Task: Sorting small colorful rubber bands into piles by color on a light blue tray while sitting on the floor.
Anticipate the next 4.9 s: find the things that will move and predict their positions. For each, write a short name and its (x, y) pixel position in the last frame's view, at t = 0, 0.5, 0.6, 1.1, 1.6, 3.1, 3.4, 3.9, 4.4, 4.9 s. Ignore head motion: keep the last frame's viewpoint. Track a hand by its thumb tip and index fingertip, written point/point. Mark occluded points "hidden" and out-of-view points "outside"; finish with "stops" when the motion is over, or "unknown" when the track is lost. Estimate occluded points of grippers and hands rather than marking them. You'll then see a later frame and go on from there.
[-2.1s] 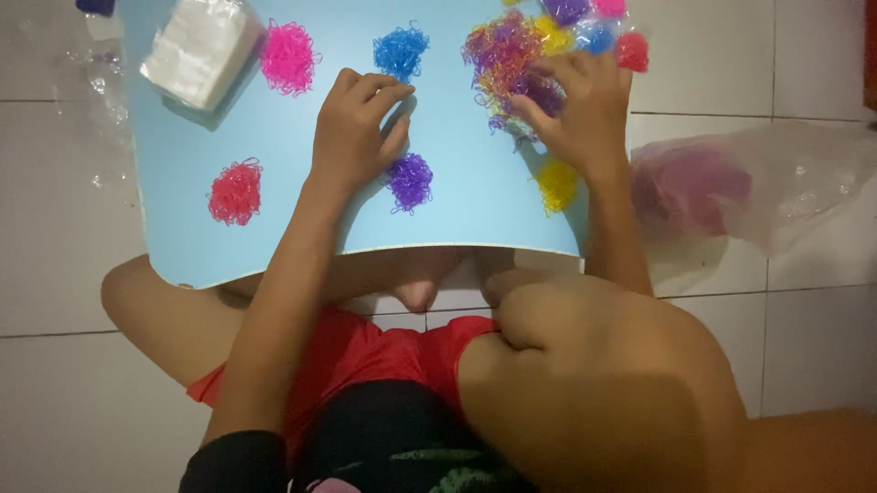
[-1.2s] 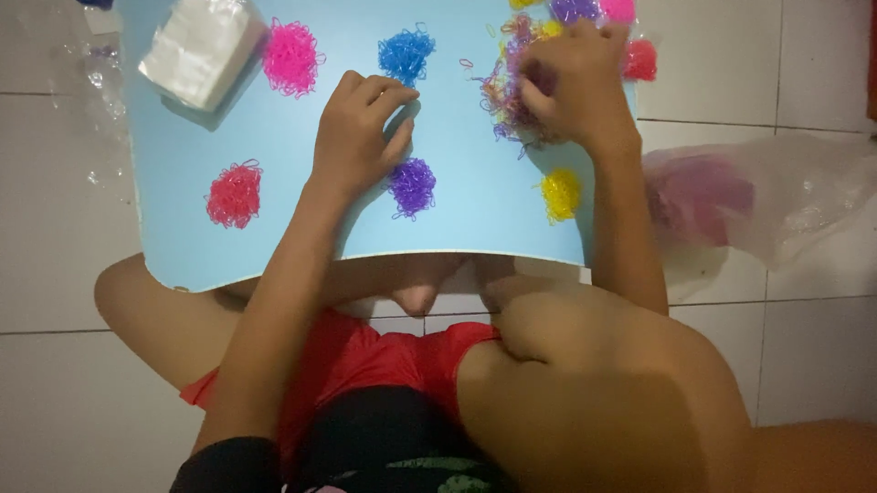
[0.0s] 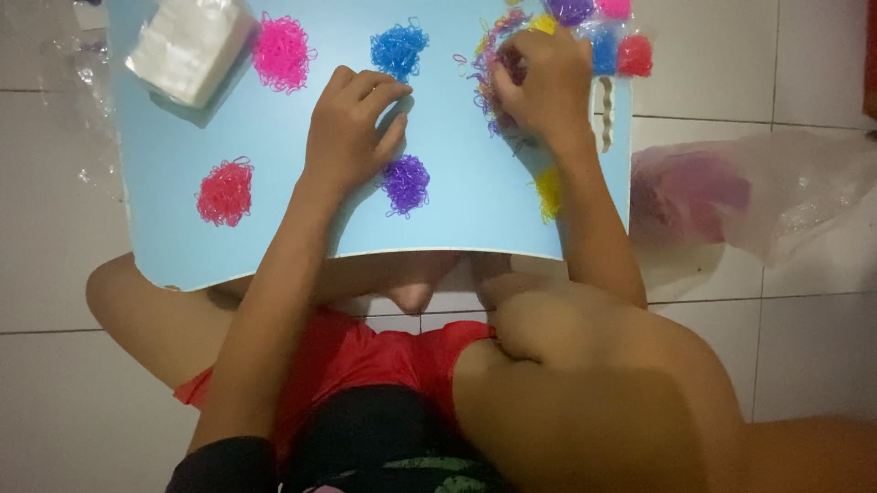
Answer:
pile of mixed-color rubber bands: (510, 75) (517, 82) (517, 82) (511, 75) (511, 77) (527, 90) (527, 90) (527, 90) (523, 84) (521, 80)
small blue rubber band: hidden hidden hidden hidden hidden (430, 111) (423, 115) (380, 74) hidden hidden
left hand: (395, 116)/(405, 91) (396, 115)/(406, 92) (397, 116)/(407, 91) (396, 115)/(406, 90) (397, 113)/(407, 92) (420, 113)/(415, 110) (413, 118)/(414, 113) (377, 80)/(381, 74) (395, 102)/(401, 87) (387, 97)/(391, 83)
right hand: (494, 60)/(503, 57) (541, 62)/(551, 50) (537, 59)/(532, 37) (500, 56)/(508, 50) (498, 58)/(507, 51) (438, 100)/(438, 105) (446, 99)/(444, 100) (528, 67)/(535, 62) (526, 118)/(530, 78) (533, 64)/(543, 56)

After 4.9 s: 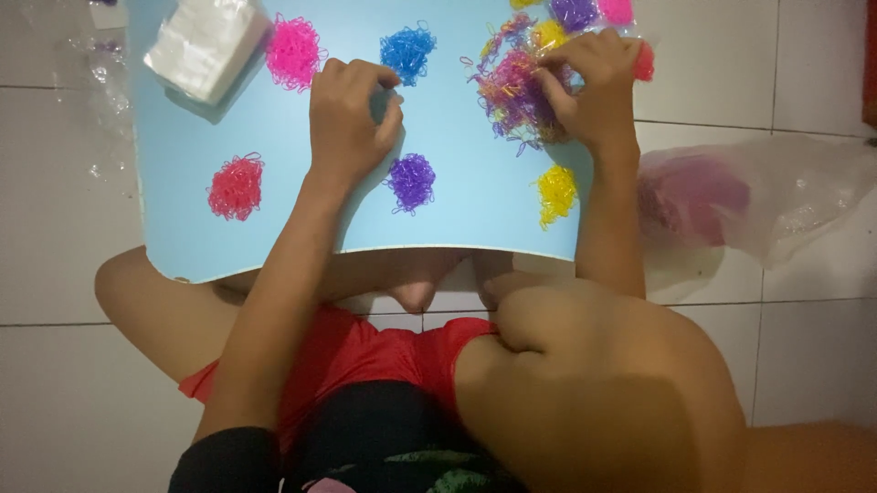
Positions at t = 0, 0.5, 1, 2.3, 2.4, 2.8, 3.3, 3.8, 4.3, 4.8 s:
right hand: (533, 69)/(543, 61) (536, 78)/(533, 66) (562, 140)/(561, 129) (536, 134)/(540, 122) (538, 134)/(540, 125) (544, 133)/(545, 125) (539, 140)/(537, 130) (541, 143)/(544, 130) (576, 180)/(570, 164) (523, 193)/(531, 176)

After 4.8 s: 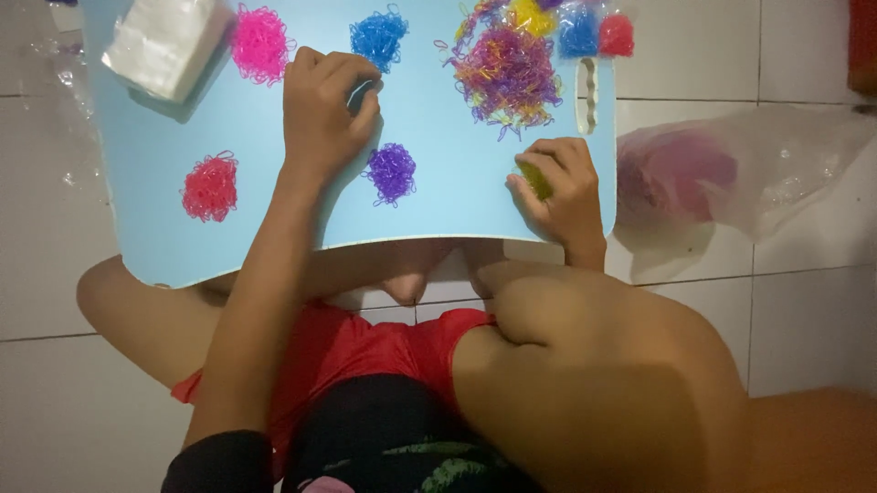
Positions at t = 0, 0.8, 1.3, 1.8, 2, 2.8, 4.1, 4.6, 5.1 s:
small purple rubber band: hidden hidden (477, 167) (419, 160) (421, 160) hidden hidden hidden hidden
left hand: (368, 96)/(377, 81) (365, 96)/(378, 84) (371, 96)/(378, 81) (371, 94)/(379, 80) (373, 100)/(379, 85) (419, 188)/(421, 166) (419, 192)/(418, 157) stops
right hand: (511, 179)/(518, 162) (515, 174)/(524, 156) (485, 174)/(479, 167) (432, 169)/(422, 160) (453, 164)/(435, 143) (508, 116)/(498, 109) (474, 81)/(474, 67) (485, 84)/(490, 76) (500, 71)/(505, 63)

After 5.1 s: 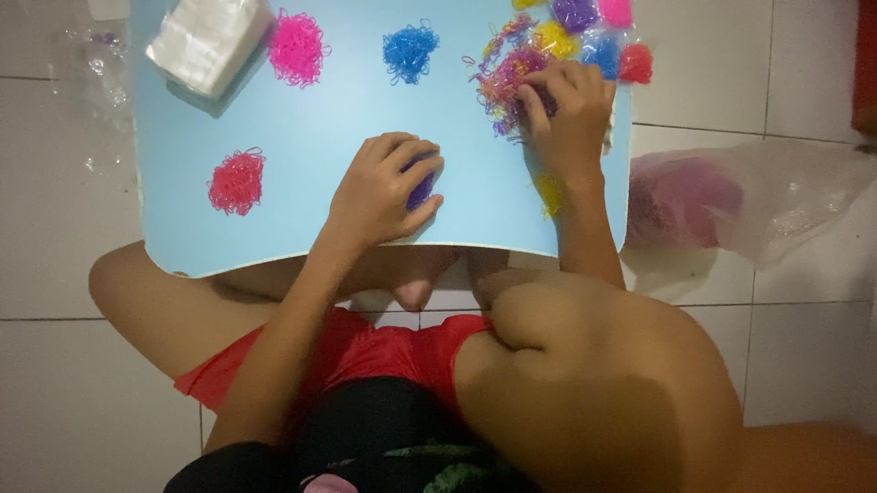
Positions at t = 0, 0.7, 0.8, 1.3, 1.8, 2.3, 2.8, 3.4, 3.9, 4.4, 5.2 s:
small red rubber band: hidden (503, 95) (500, 96) (490, 106) (269, 148) hidden hidden hidden hidden hidden hidden
left hand: (436, 196)/(438, 162) (445, 161)/(443, 133) (469, 140)/(467, 123) (479, 115)/(479, 114) (263, 159)/(269, 149) (225, 168)/(226, 158) (263, 177)/(252, 148) (261, 178)/(244, 141) stops
right hand: (520, 87)/(526, 80) (507, 103)/(507, 97) (504, 105)/(504, 101) (501, 110)/(502, 105) (509, 90)/(516, 85) (510, 92)/(518, 88) (525, 87)/(529, 80) (527, 100)/(526, 89) (522, 87)/(525, 81) (533, 84)/(536, 76) (537, 83)/(537, 81)

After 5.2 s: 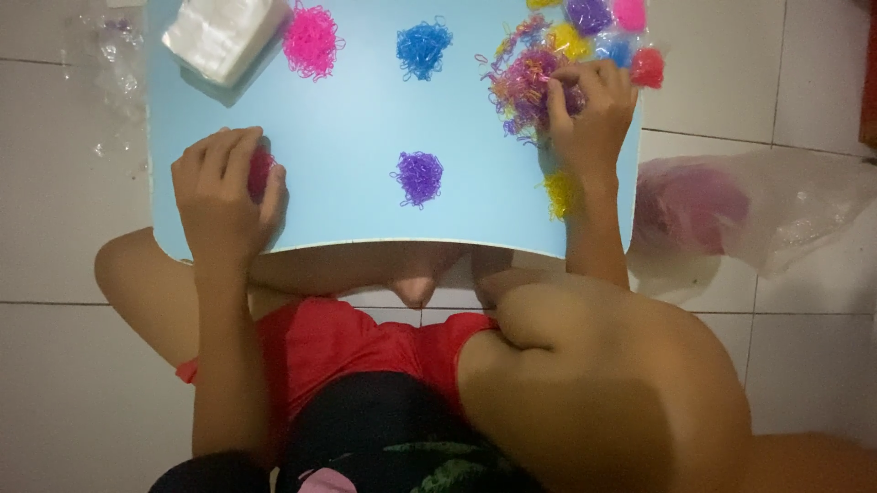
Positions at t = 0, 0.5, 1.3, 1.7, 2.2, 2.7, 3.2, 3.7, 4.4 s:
small pink rubber band: hidden (555, 75) (512, 111) (468, 95) hidden hidden hidden hidden hidden
left hand: (276, 167)/(261, 131) (274, 168)/(261, 135) (505, 116)/(502, 106) (462, 96)/(463, 91) (347, 67)/(347, 45) (414, 82)/(421, 34) (422, 74)/(422, 28) stops
right hand: (556, 83)/(556, 81) (554, 78)/(558, 76) (516, 118)/(519, 108) (536, 96)/(540, 98) (554, 90)/(559, 83) (563, 89)/(569, 82) (554, 119)/(541, 114) (565, 119)/(558, 102) (536, 99)/(541, 92)

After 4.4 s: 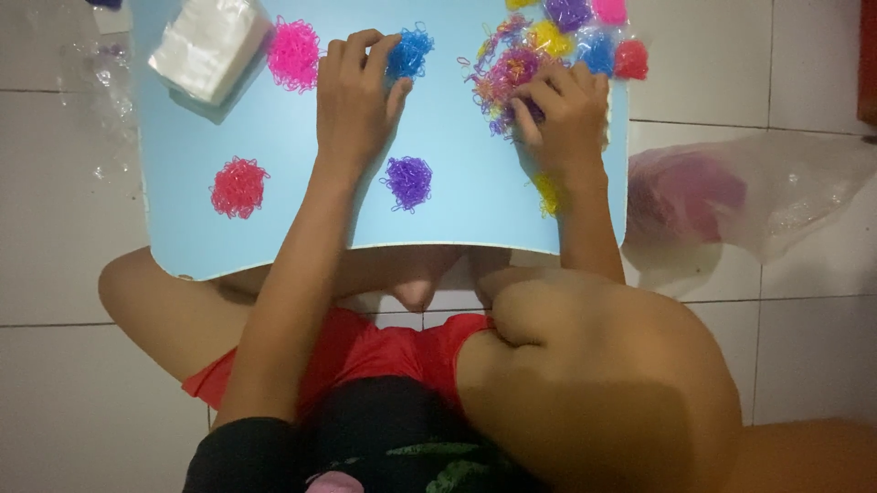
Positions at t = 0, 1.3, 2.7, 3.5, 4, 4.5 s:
left hand: (401, 79)/(396, 38) (415, 76)/(419, 57) (448, 115)/(452, 96) (385, 69)/(390, 66) (389, 68)/(395, 57) (389, 73)/(393, 52)
right hand: (515, 98)/(519, 91) (510, 96)/(517, 89) (475, 105)/(478, 102) (520, 80)/(524, 75) (536, 92)/(530, 79) (481, 116)/(489, 110)

